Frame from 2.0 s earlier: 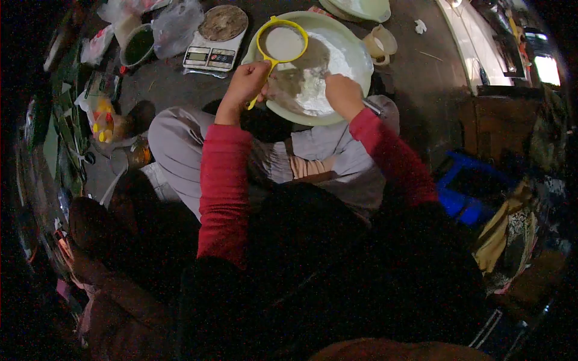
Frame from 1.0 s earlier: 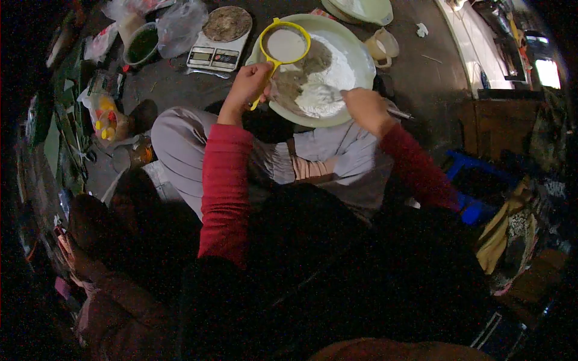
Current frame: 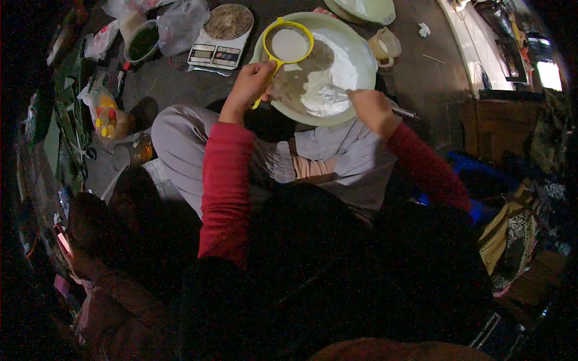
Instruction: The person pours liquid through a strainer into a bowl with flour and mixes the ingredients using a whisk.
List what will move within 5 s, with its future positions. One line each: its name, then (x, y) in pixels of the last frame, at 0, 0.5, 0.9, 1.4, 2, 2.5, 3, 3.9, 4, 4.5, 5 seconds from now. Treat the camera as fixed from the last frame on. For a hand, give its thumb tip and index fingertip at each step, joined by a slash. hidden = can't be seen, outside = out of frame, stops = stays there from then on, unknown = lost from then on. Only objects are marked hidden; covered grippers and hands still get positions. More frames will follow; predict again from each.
yellow plastic strainer: (288, 43) (296, 44) (290, 39) (288, 36) (293, 44) (297, 47) (292, 42) (296, 44) (297, 44) stops
metal whisk: (366, 102) (353, 91) (357, 82) (355, 79) (360, 84) (354, 87) (362, 76) (351, 89) stops
translucent plastic measuring jug: (385, 46) (385, 46) (385, 46) (385, 46) (385, 46) (385, 46) (385, 46) (385, 46) (385, 46) (388, 42) (399, 29)
left hand: (275, 62)/(276, 78) (282, 62)/(281, 79) (277, 57)/(277, 73) (275, 55)/(278, 71) (279, 62)/(280, 79) (283, 66)/(281, 83) (280, 61)/(280, 78) (283, 62)/(282, 78) (284, 62)/(283, 78) (284, 60)/(284, 78) (290, 64)/(290, 78)
right hand: (356, 99)/(354, 95) (343, 83)/(344, 84) (339, 73)/(339, 70) (302, 73)/(304, 73) (355, 81)/(355, 77) (350, 81)/(349, 80) (353, 66)/(354, 65) (347, 82)/(346, 81) (364, 69)/(367, 66) (390, 53)/(384, 53) (424, 37)/(417, 41)

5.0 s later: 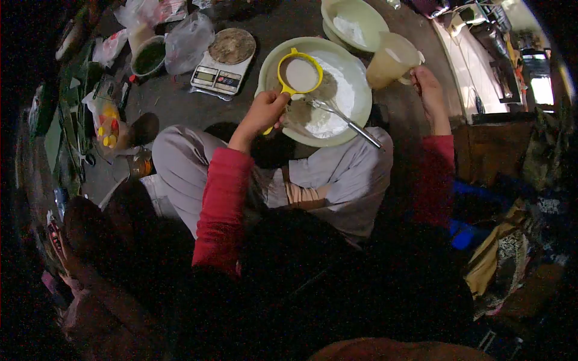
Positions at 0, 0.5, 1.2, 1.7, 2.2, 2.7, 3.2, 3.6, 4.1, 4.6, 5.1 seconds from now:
metal whisk: (345, 119) (345, 119) (345, 119) (345, 119) (345, 119) (345, 119) (345, 119) (345, 119) (344, 117) (358, 110) (345, 108)
translucent plastic measuring jug: (393, 61) (342, 82) (342, 80) (341, 78) (342, 78) (349, 76) (381, 64) (386, 75) stops
right hand: (416, 68)/(410, 72) (361, 74)/(363, 80) (355, 71)/(360, 72) (350, 70)/(355, 70) (351, 70)/(357, 71) (367, 70)/(367, 71) (410, 66)/(406, 74) (398, 79)/(388, 85) (337, 107)/(340, 98) (353, 99)/(350, 95) (328, 91)/(327, 90)

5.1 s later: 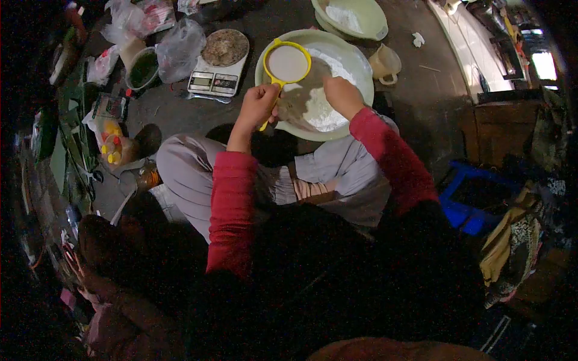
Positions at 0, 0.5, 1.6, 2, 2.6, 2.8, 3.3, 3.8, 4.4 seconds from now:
metal whisk: (348, 98) (357, 115) (355, 116) (341, 97) (366, 109) (365, 96) (353, 125) (366, 92) (368, 123)
right hand: (327, 84)/(327, 82) (350, 109)/(347, 108) (344, 114)/(342, 116) (326, 86)/(327, 89) (357, 106)/(357, 103) (354, 90)/(353, 87) (344, 125)/(346, 125) (352, 86)/(354, 87) (354, 124)/(356, 123)

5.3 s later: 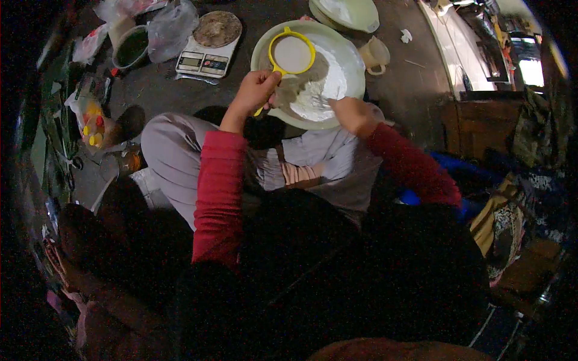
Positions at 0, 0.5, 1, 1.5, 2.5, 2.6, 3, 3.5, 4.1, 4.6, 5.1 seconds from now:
metal whisk: (348, 111) (359, 92) (352, 109) (329, 99) (335, 108) (347, 106) (341, 88) (337, 113) (332, 97) (353, 88) (336, 106)
right hand: (337, 107)/(338, 108) (347, 90)/(346, 83) (336, 108)/(337, 109) (316, 95)/(317, 96) (327, 104)/(325, 101) (337, 104)/(335, 101) (331, 79)/(332, 81) (328, 108)/(326, 107) (321, 91)/(322, 93) (341, 82)/(343, 83) (326, 102)/(324, 100)

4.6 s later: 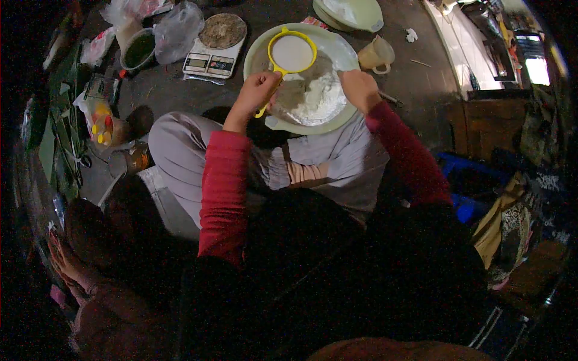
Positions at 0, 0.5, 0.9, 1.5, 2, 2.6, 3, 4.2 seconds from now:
yellow plastic strainer: (292, 53) (291, 53) (289, 52) (284, 56) (274, 65) (281, 67) (276, 65) (275, 63)
metal whisk: (358, 87) (341, 105) (328, 79) (345, 98) (327, 102) (333, 91) (326, 114) (337, 106)
left hand: (279, 73)/(282, 85) (279, 73)/(280, 87) (277, 72)/(278, 86) (273, 77)/(274, 89) (259, 80)/(249, 94) (265, 81)/(257, 100) (262, 79)/(254, 99) (259, 77)/(254, 97)
right hand: (346, 80)/(347, 82) (331, 101)/(329, 99) (314, 73)/(315, 72) (331, 95)/(331, 93) (315, 100)/(312, 95) (323, 84)/(324, 86) (319, 113)/(314, 105) (330, 99)/(322, 89)

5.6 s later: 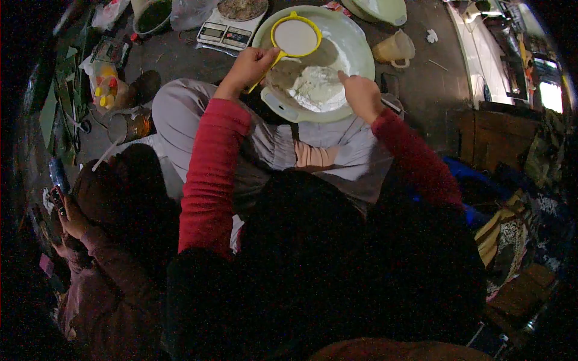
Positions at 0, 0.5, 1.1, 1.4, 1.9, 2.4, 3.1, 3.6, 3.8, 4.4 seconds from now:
metal whisk: (359, 90) (342, 98) (351, 88) (353, 90) (343, 89) (361, 64) (357, 55) (373, 66) (372, 76) (358, 89)
right hand: (347, 84)/(344, 74) (333, 97)/(333, 95) (343, 83)/(342, 81) (346, 84)/(345, 83) (332, 87)/(330, 78) (354, 61)/(353, 59) (343, 54)/(342, 48) (359, 65)/(360, 64) (363, 75)/(364, 75) (354, 96)/(356, 98)

